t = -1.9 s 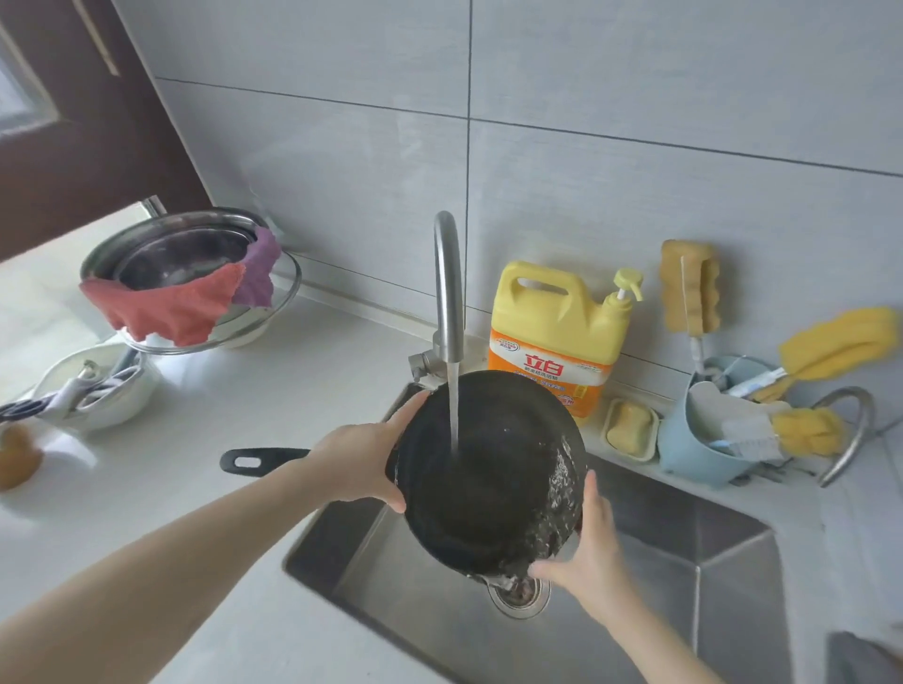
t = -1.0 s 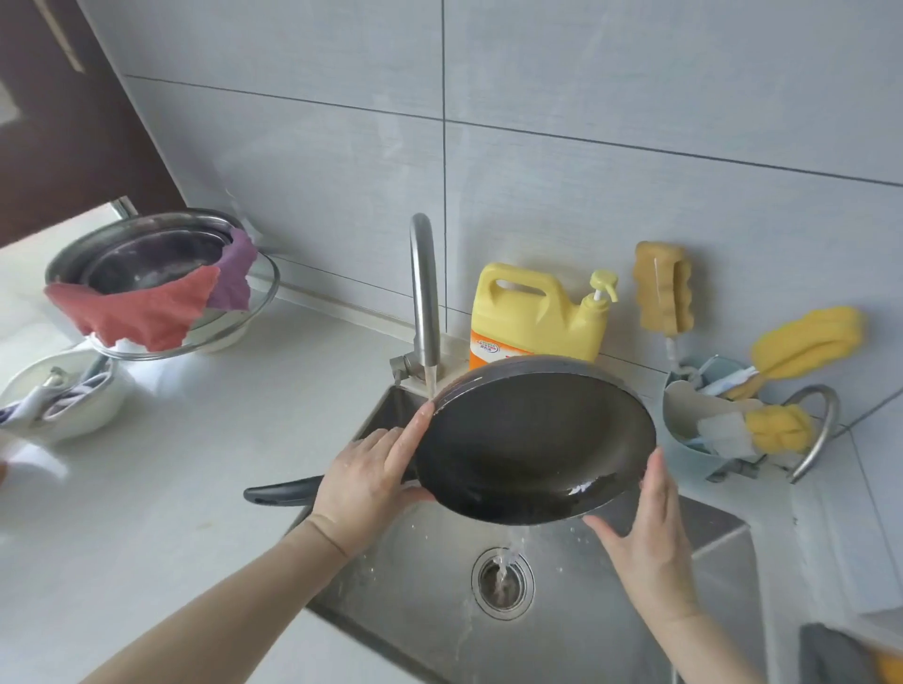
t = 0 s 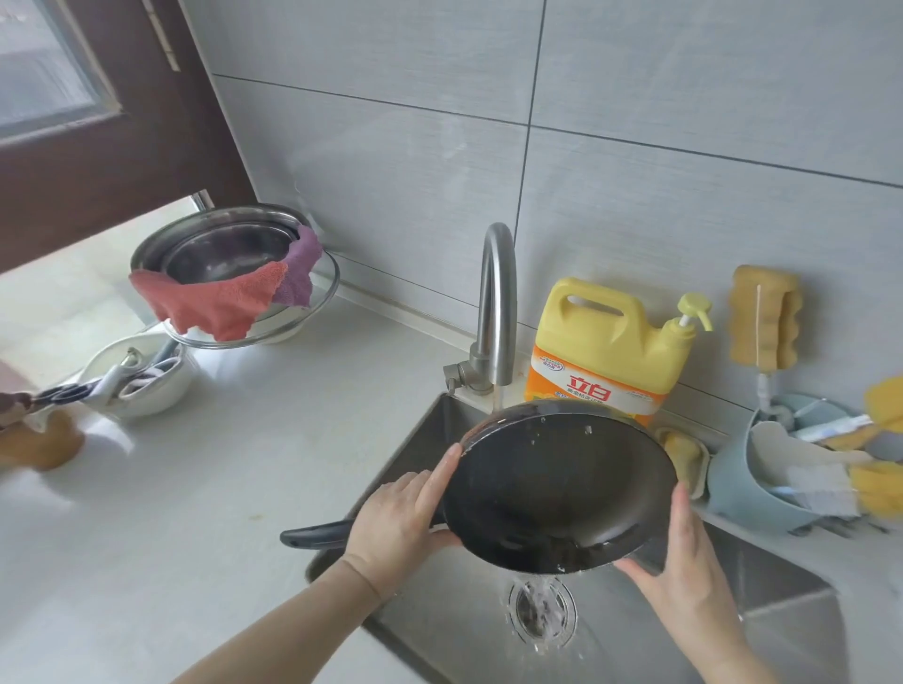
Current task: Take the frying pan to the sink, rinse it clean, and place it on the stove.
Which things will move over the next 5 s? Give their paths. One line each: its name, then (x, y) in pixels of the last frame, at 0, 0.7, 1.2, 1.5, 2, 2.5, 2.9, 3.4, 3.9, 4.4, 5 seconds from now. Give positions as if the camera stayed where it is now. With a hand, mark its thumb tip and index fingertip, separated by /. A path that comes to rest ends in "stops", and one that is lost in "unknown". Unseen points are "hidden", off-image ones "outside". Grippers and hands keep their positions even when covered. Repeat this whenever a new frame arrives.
black frying pan: (559, 488) (456, 486) (530, 493) (581, 497) (497, 493) (493, 491) (556, 494) (461, 486) (540, 489) (551, 486) (470, 488)
left hand: (462, 505)/(424, 416) (390, 539)/(354, 460) (451, 539)/(422, 435) (480, 510)/(445, 406) (418, 536)/(384, 440) (425, 543)/(399, 445) (453, 494)/(416, 400) (394, 526)/(362, 450) (452, 516)/(422, 425) (448, 491)/(416, 400) (406, 531)/(378, 450)
right hand: (608, 572)/(673, 469) (527, 541)/(574, 458) (585, 573)/(645, 471) (627, 591)/(699, 483) (558, 565)/(612, 464) (555, 564)/(613, 463) (607, 593)/(665, 475) (531, 540)/(581, 457) (595, 580)/(655, 469) (601, 585)/(658, 468) (538, 554)/(588, 454)

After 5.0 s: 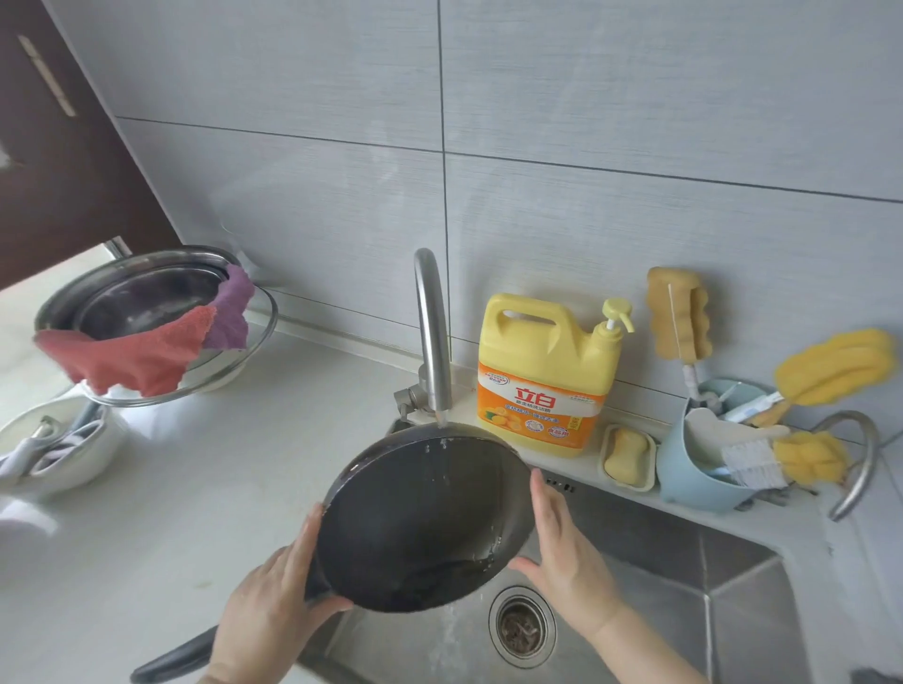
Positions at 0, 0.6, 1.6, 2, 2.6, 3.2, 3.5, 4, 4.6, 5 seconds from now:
black frying pan: (426, 518) (514, 508) (510, 538) (476, 577) (489, 517) (464, 528) (516, 494) (592, 462) (621, 541) (576, 645)
left hand: (361, 576)/(326, 493) (417, 558)/(362, 440) (435, 590)/(428, 465) (378, 597)/(415, 496) (403, 590)/(402, 465) (378, 542)/(416, 426) (429, 550)/(424, 429) (480, 514)/(442, 426) (533, 592)/(517, 476) (500, 665)/(511, 557)
right hand: (505, 572)/(539, 464) (576, 605)/(613, 469) (587, 609)/(589, 471) (572, 665)/(543, 533) (579, 592)/(568, 443) (509, 657)/(551, 517) (578, 584)/(614, 459) (664, 518)/(747, 452) (700, 635)/(752, 524) outside/(666, 625)

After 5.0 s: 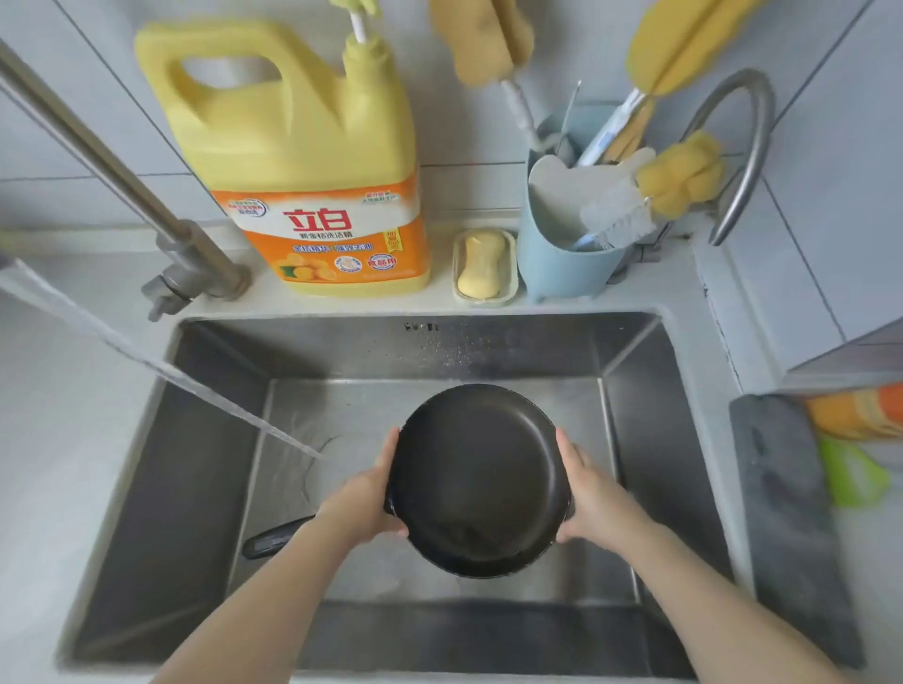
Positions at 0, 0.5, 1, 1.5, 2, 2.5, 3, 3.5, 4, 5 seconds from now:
black frying pan: (478, 479) (480, 488) (482, 487) (483, 487) (482, 486) (479, 490) (455, 478) (447, 459) hidden hidden
left hand: (407, 530)/(393, 424) (402, 507)/(384, 438) (119, 286)/(126, 307) (159, 272)/(181, 279) (423, 552)/(397, 448) (413, 554)/(398, 444) (360, 559)/(350, 406) (305, 602)/(88, 325) unknown
right hand: (554, 536)/(561, 425) (553, 539)/(555, 435) (552, 538)/(555, 434) (549, 541)/(555, 435) (549, 543)/(560, 432) (545, 546)/(550, 432) (549, 560)/(562, 409) (627, 573)/(781, 293) unknown

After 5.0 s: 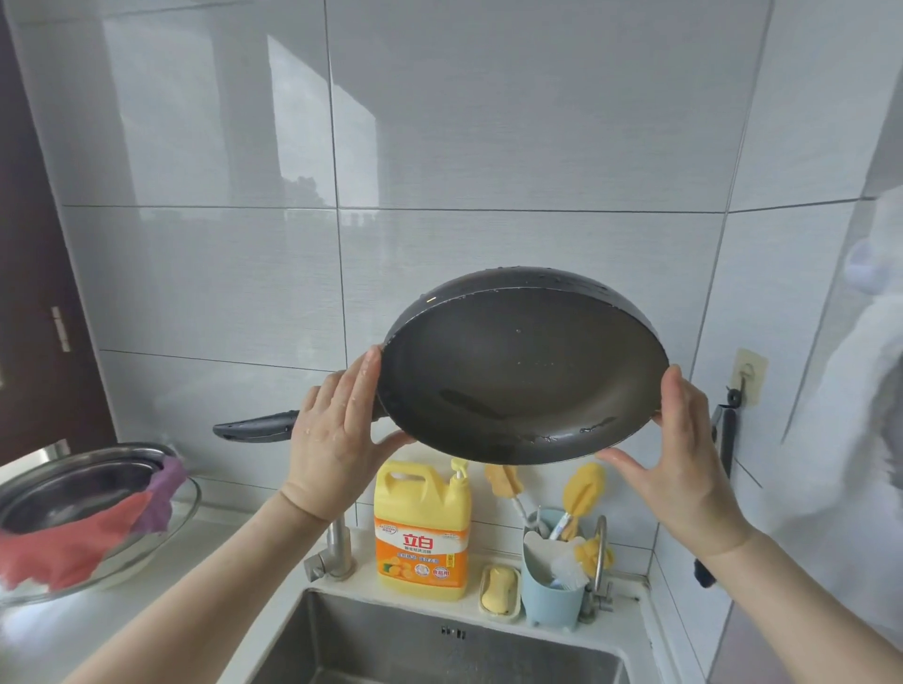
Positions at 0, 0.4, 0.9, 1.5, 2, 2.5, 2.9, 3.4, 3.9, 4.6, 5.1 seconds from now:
black frying pan: (522, 367) (511, 405) (503, 523) (545, 591) outside hidden hidden hidden hidden hidden hidden
left hand: (422, 425)/(376, 343) (429, 474)/(401, 353) (400, 568)/(437, 483) (427, 608)/(489, 521) outside unknown
right hand: (598, 454)/(663, 353) (593, 489)/(622, 355) (602, 577)/(583, 461) outside/(656, 550) unknown

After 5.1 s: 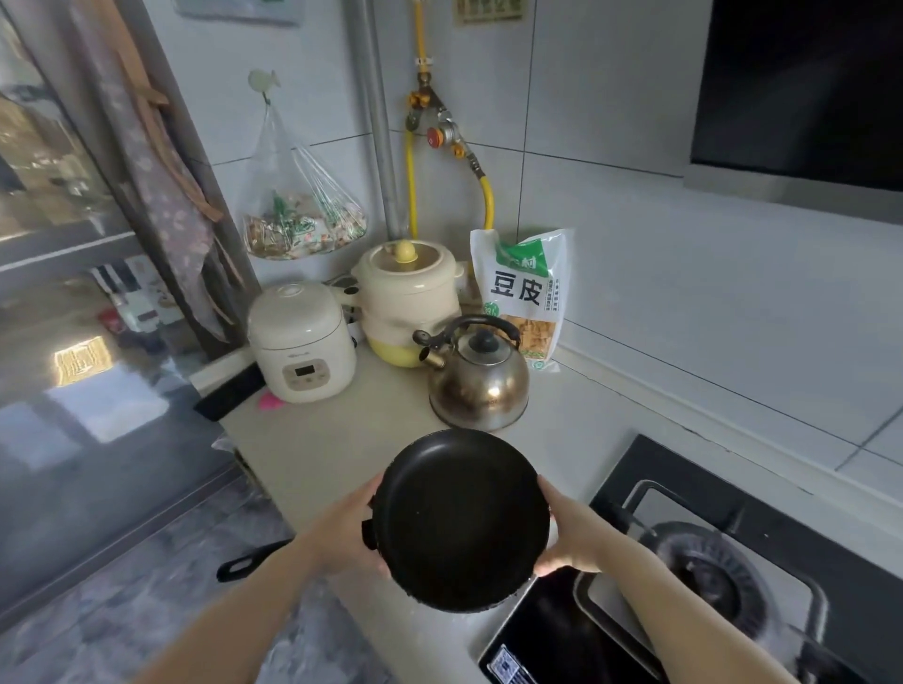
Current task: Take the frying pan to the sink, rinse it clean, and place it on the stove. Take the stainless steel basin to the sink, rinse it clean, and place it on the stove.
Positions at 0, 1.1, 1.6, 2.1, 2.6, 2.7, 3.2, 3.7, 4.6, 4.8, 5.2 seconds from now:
black frying pan: (460, 519) (525, 524) (525, 524) hidden hidden hidden hidden hidden hidden hidden hidden
left hand: (404, 557)/(407, 479) (463, 420)/(414, 382) outside unknown
right hand: (535, 573)/(526, 470) (690, 500)/(785, 457) unknown

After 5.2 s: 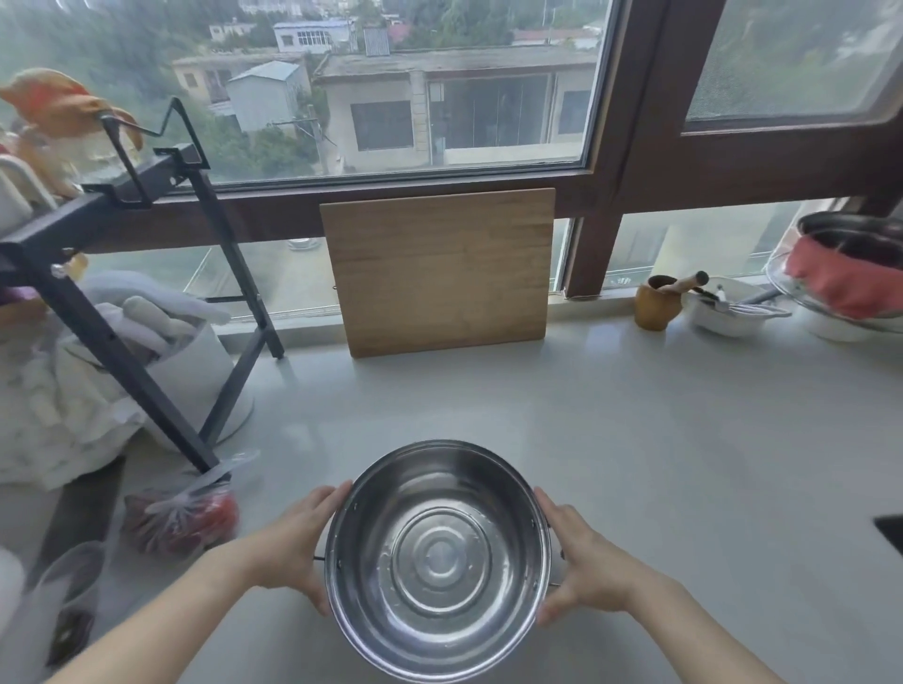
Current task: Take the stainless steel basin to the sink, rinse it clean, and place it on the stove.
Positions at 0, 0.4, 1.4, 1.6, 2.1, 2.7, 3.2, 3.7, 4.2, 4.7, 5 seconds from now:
stainless steel basin with two handles: (437, 560) (513, 510) outside outside outside outside outside outside outside outside outside
left hand: (342, 618)/(351, 473) (418, 547)/(434, 415) outside outside outside outside outside outside outside outside outside
right hand: (531, 626)/(531, 481) (609, 596)/(621, 455) outside outside outside outside outside outside outside outside outside

